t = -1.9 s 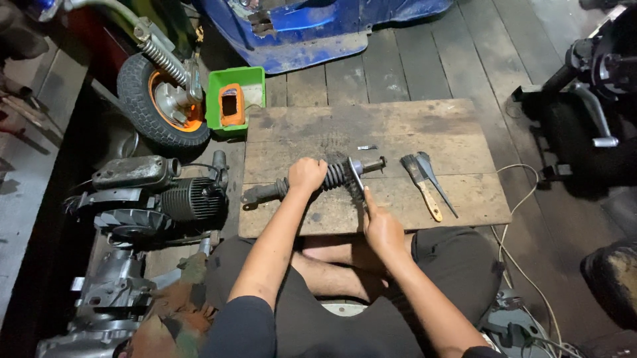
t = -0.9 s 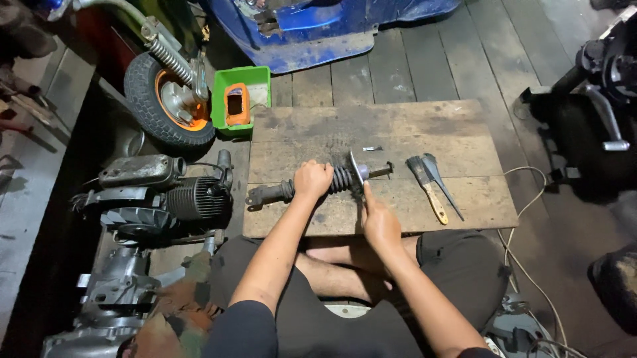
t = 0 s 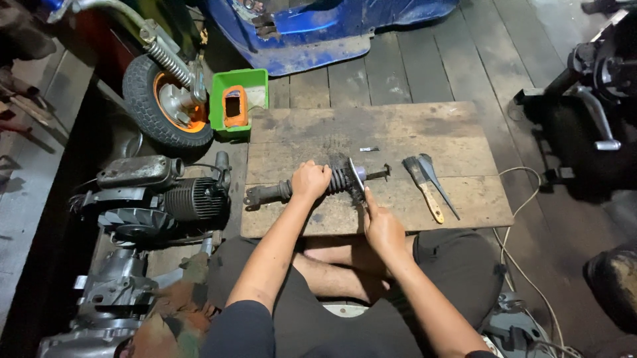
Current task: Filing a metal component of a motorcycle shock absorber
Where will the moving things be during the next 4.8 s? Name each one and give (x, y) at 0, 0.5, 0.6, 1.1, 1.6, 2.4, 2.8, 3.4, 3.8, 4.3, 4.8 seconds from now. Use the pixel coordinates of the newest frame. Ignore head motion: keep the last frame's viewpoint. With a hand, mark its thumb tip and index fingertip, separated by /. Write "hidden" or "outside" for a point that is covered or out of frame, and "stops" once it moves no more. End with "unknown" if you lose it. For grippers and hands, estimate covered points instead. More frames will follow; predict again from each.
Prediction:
wire brush with red handle: (363, 191) (360, 183) (363, 188) (356, 169) (362, 179) (354, 165) (364, 191) (364, 191) (350, 166) (357, 171) (363, 189)
left hand: (325, 167)/(322, 176) (326, 168)/(321, 175) (326, 168)/(320, 176) (326, 168)/(318, 176) (329, 165)/(322, 170) stops
right hand: (368, 214)/(366, 190) (363, 204)/(363, 180) (365, 209)/(363, 187) (357, 190)/(356, 166) (366, 203)/(365, 177) (354, 185)/(355, 164) (367, 214)/(364, 190) (366, 214)/(364, 190) (351, 186)/(349, 164) (359, 193)/(358, 169) (368, 212)/(364, 187)

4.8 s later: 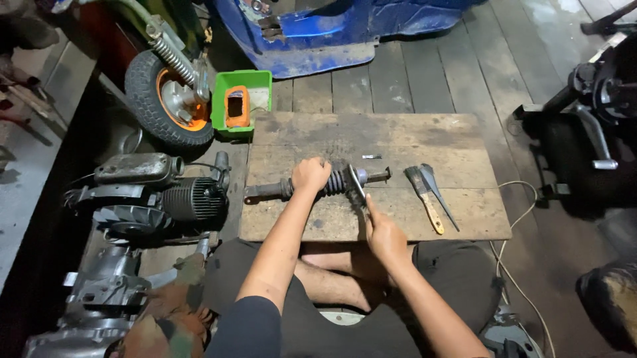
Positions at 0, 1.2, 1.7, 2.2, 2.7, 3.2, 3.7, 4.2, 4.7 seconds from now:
wire brush with red handle: (366, 198) (369, 200) (358, 178) (359, 172) (368, 200) (362, 191) (360, 171) (365, 193) (357, 168)
right hand: (370, 221)/(367, 196) (371, 224)/(369, 198) (357, 200)/(358, 177) (359, 191)/(360, 169) (370, 222)/(369, 198) (362, 213)/(364, 189) (358, 191)/(359, 169) (365, 215)/(364, 191) (357, 184)/(356, 166)

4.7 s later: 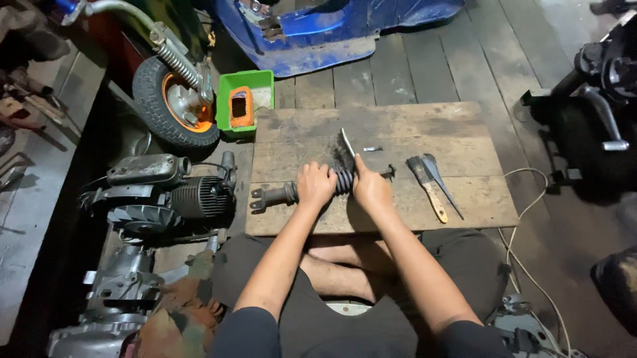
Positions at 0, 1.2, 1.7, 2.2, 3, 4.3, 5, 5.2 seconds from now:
wire brush with red handle: (356, 160) (369, 186) (370, 196) (362, 182) (364, 193) (360, 185) (360, 170) (361, 170)
left hand: (331, 171)/(324, 173) (332, 173)/(326, 178) (331, 172)/(326, 179) (330, 168)/(325, 176) (328, 165)/(323, 172) (327, 154)/(321, 163) (329, 165)/(322, 167) (332, 169)/(324, 161)
right hand: (357, 176)/(356, 158) (370, 209)/(369, 185) (374, 221)/(372, 195) (367, 203)/(363, 181) (372, 217)/(366, 192) (364, 207)/(361, 184) (361, 194)/(361, 170) (360, 192)/(361, 170)

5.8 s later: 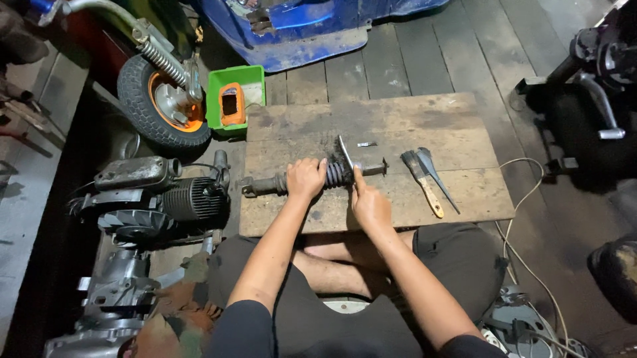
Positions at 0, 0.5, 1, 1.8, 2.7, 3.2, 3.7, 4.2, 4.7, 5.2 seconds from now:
wire brush with red handle: (353, 169) (353, 168) (351, 165) (345, 162) (347, 161) (354, 185) (357, 182) (351, 168) (352, 166) (358, 185)
right hand: (353, 190)/(353, 169) (355, 190)/(354, 166) (354, 187)/(354, 164) (348, 180)/(346, 160) (349, 179)/(349, 158) (358, 212)/(356, 188) (360, 204)/(359, 180) (350, 188)/(349, 166) (353, 187)/(353, 163) (362, 210)/(361, 186)

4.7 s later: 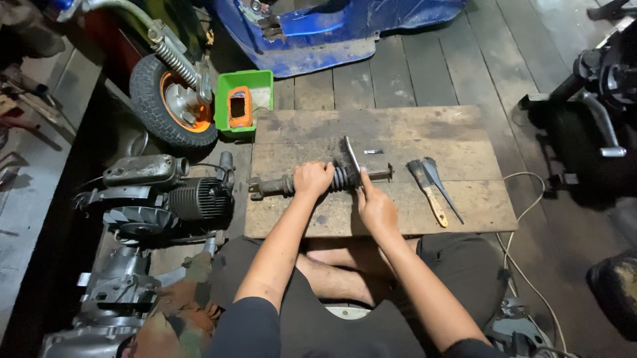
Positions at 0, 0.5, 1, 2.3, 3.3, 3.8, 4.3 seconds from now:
wire brush with red handle: (360, 171) (365, 190) (369, 196) (363, 190) (363, 181) (367, 199) (360, 188)
right hand: (360, 192)/(361, 168) (369, 215)/(368, 191) (370, 220)/(368, 196) (366, 214)/(365, 191) (364, 204)/(364, 180) (369, 222)/(366, 198) (361, 211)/(361, 188)

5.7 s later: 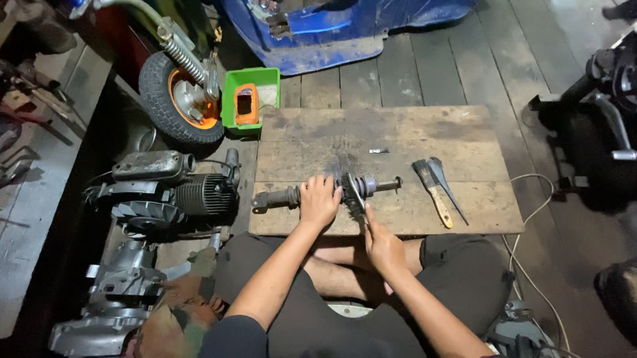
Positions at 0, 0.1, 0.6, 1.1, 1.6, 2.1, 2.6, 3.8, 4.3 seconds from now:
coil spring shock absorber: (326, 194) (327, 196) (325, 187) (325, 173) (326, 170) (326, 169) (326, 170) (325, 175) (325, 177)
wire brush with red handle: (364, 205) (365, 206) (361, 175) (366, 178) (358, 159) (366, 169) (372, 198) (398, 182) (398, 182)
paintbrush with wooden handle: (433, 193) (433, 193) (433, 193) (433, 193) (433, 193) (433, 193) (433, 193) (429, 183) (406, 158)
left hand: (342, 190)/(331, 183) (342, 199)/(332, 187) (340, 206)/(329, 171) (345, 170)/(328, 161) (344, 179)/(330, 160) (345, 175)/(330, 159) (344, 174)/(329, 159) (342, 181)/(326, 165) (344, 182)/(328, 167)
right hand: (367, 230)/(366, 206) (368, 231)/(366, 207) (361, 193)/(362, 172) (366, 198)/(367, 176) (359, 178)/(360, 158) (368, 192)/(369, 169) (375, 220)/(373, 196) (432, 202)/(442, 198) (402, 157)/(410, 155)

